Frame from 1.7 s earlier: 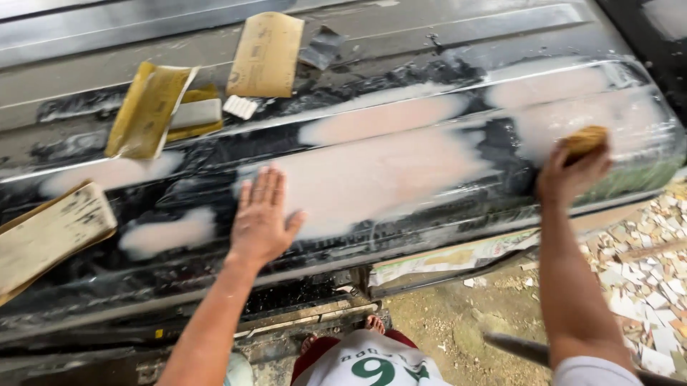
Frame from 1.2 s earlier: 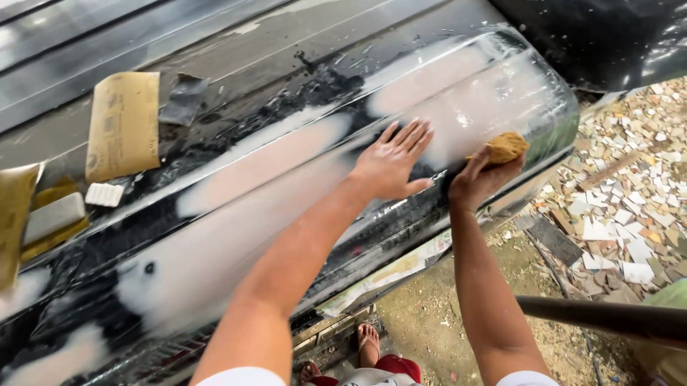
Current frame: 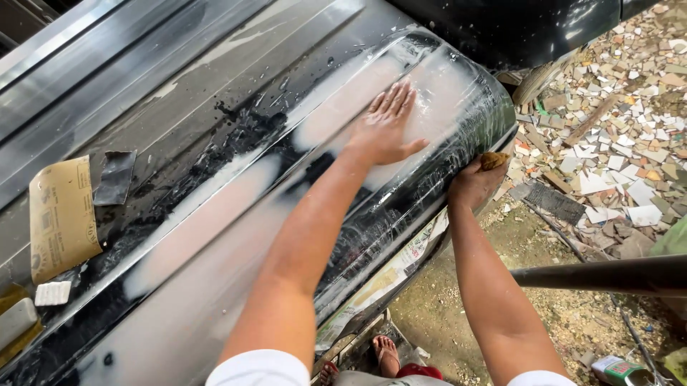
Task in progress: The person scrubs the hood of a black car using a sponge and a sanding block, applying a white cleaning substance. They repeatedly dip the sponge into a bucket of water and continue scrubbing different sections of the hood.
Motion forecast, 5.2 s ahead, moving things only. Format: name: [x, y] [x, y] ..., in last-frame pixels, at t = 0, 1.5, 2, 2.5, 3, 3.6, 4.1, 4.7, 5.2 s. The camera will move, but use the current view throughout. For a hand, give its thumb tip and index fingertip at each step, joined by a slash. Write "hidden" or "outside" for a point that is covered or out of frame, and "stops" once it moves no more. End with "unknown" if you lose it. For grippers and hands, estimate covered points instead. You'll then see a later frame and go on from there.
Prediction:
yellow-orange sponge: [493, 161] [492, 160] [499, 157] [498, 157] [500, 153] [499, 160] outside outside outside
left hand: [424, 152]/[410, 98] [437, 141]/[431, 88] [293, 301]/[269, 244] [400, 195]/[378, 138] [313, 273]/[287, 219] outside outside outside outside
right hand: [481, 157]/[509, 161] [480, 165]/[508, 161] [484, 161]/[514, 160] [486, 159]/[518, 158] [488, 157]/[519, 156] [482, 157]/[511, 155] outside outside outside

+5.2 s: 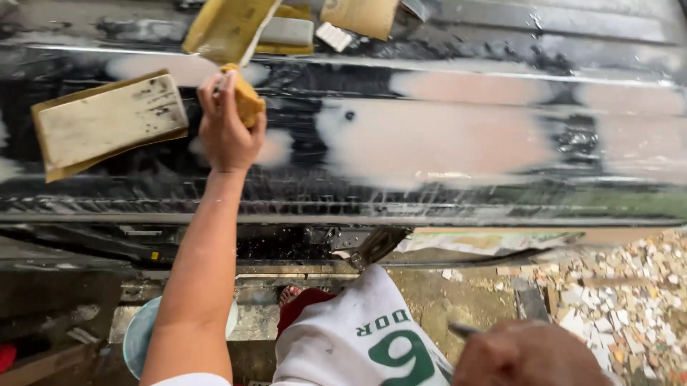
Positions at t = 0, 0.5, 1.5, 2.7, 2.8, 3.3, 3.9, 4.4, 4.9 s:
yellow-orange sponge: [246, 99] [242, 101] hidden [254, 129] [255, 129] [254, 122] [247, 121] [245, 116] [144, 298]
small dark sanding block: outside outside outside [434, 8] [431, 10] [295, 8] outside outside [195, 215]
small yellow-backed sandpaper sheet: [287, 30] [287, 30] [287, 30] [287, 30] [287, 30] [287, 30] outside outside [75, 276]
large curled yellow sandpaper sheet: [231, 26] [231, 26] [231, 26] [231, 26] [231, 26] [231, 26] outside [240, 16] [240, 16]
left hand: [260, 103]/[235, 73] [254, 108]/[228, 76] [262, 132]/[252, 111] [258, 131]/[261, 123] [260, 130]/[263, 122] [259, 122]/[261, 115] [257, 123]/[255, 114] [252, 123]/[252, 111] [138, 301]/[145, 266]
right hand: outside [493, 337]/[475, 334] outside [396, 14]/outside [395, 24]/[410, 2] [295, 23]/outside outside outside [152, 255]/[137, 241]

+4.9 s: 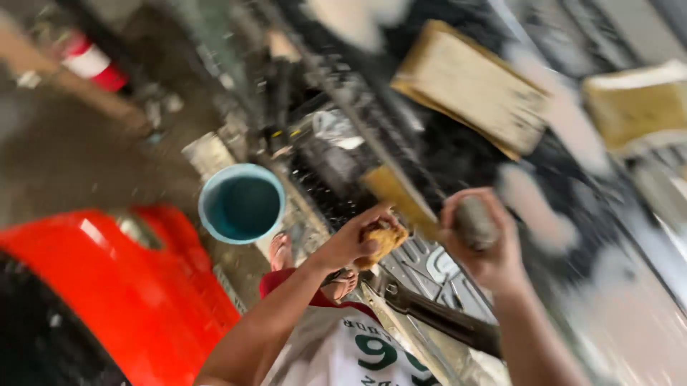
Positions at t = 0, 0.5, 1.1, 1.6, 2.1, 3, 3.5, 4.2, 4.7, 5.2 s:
yellow-orange sponge: [382, 240] [242, 248] hidden hidden [241, 223] [231, 211] [223, 201] [260, 231] [399, 296] [507, 341]
small dark sanding block: [474, 223] [257, 216] [250, 205] [244, 197] [242, 188] [232, 193] [221, 175] [246, 184] [417, 250] [576, 297]
small yellow-backed sandpaper sheet: [399, 197] [235, 230] [229, 216] [225, 206] [227, 207] [222, 194] [218, 184] [245, 171] [421, 233] [553, 290]
left hand: [386, 244]/[398, 214] [235, 229]/[239, 240] [252, 227]/[255, 231] [228, 205]/[237, 214] [235, 212]/[236, 217] [234, 201]/[231, 199] [210, 187]/[214, 177] [255, 191]/[253, 175] [412, 250]/[396, 259] [558, 307]/[537, 303]
right hand: [438, 229]/[444, 210] [254, 227]/[258, 220] [249, 223]/[259, 227] [245, 190]/[245, 185] [244, 195]/[250, 187] [237, 196]/[243, 194] [226, 188]/[210, 168] [255, 203]/[240, 166] [438, 250]/[447, 208] [543, 342]/[576, 316]

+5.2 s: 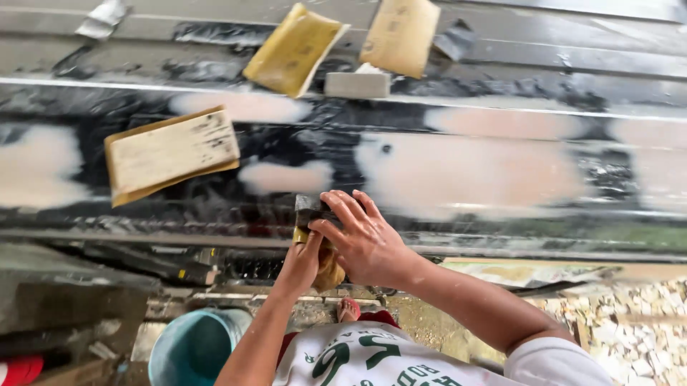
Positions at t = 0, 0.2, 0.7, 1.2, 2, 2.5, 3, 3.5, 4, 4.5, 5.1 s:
yellow-orange sponge: [328, 272] [358, 249] [309, 132] [305, 128] [313, 129] [310, 130] [309, 130] [313, 130] [306, 127] stops
small dark sanding block: [311, 211] [353, 185] [399, 143] [383, 139] [460, 141] [489, 139] [463, 138] [438, 140] [383, 146] [337, 146] [375, 174]
small yellow-backed sandpaper sheet: [310, 217] [354, 191] [399, 143] [383, 139] [460, 141] [489, 139] [463, 138] [438, 140] [383, 146] [337, 146] [375, 174]
left hand: [322, 223]/[333, 226] [376, 208]/[371, 215] [321, 134]/[312, 109] [314, 132]/[305, 105] [318, 144]/[310, 112] [319, 140]/[313, 112] [320, 138]/[312, 113] [319, 138]/[315, 113] [309, 141]/[309, 111] stops
right hand: [339, 253]/[316, 224] [364, 206]/[359, 191] [399, 158]/[389, 138] [381, 154]/[372, 136] [459, 155]/[447, 143] [485, 151]/[473, 139] [461, 152]/[452, 137] [437, 154]/[426, 139] [386, 161]/[375, 147] [353, 166]/[340, 150] [379, 183]/[369, 166]

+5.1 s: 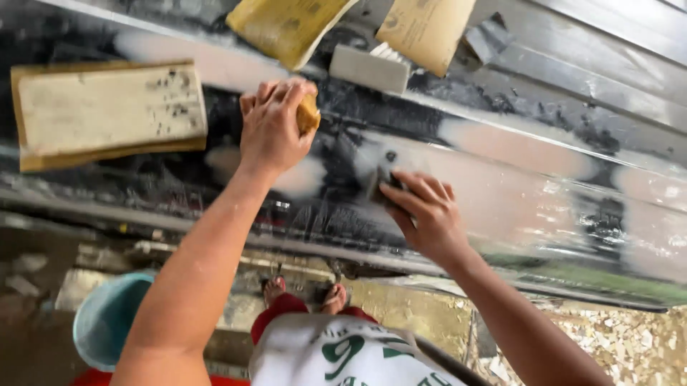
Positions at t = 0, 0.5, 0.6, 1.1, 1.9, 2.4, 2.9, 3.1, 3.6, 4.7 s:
small dark sanding block: [384, 187] [349, 134] [371, 170] [377, 174] [503, 206] [385, 211] [380, 228] [442, 220] [373, 225] [419, 247]
small yellow-backed sandpaper sheet: [384, 187] [349, 134] [371, 170] [377, 174] [503, 206] [385, 211] [380, 228] [442, 220] [373, 225] [419, 247]
right hand: [386, 197]/[379, 177] [355, 165]/[349, 142] [377, 190]/[371, 167] [375, 191]/[371, 169] [476, 219]/[483, 196] [397, 209]/[381, 211] [409, 229]/[394, 224] [427, 226]/[425, 215] [386, 236]/[381, 231] [417, 254]/[412, 253]

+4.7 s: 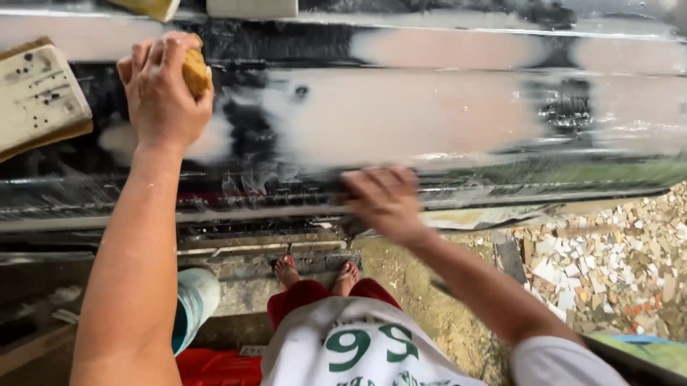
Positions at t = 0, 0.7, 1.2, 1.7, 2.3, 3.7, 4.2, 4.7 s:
yellow-orange sponge: [195, 72] [195, 73] [194, 75] [192, 73] [191, 69] [184, 66] [178, 73] [187, 69]
small dark sanding block: [349, 189] [425, 184] [453, 160] [522, 148] [468, 172] [542, 148] [561, 126] [450, 157]
small yellow-backed sandpaper sheet: [349, 189] [425, 184] [453, 160] [522, 148] [468, 172] [542, 148] [561, 126] [450, 157]
left hand: [203, 84]/[196, 50] [214, 74]/[198, 49] [217, 75]/[197, 51] [228, 79]/[196, 55] [225, 73]/[197, 48] [216, 75]/[189, 46] [215, 73]/[185, 50] [226, 80]/[188, 51]
right hand: [352, 197]/[340, 196] [419, 193]/[413, 193] [441, 177]/[440, 167] [511, 165]/[512, 153] [472, 177]/[457, 172] [535, 161]/[525, 152] [555, 143]/[556, 120] [456, 173]/[444, 163]

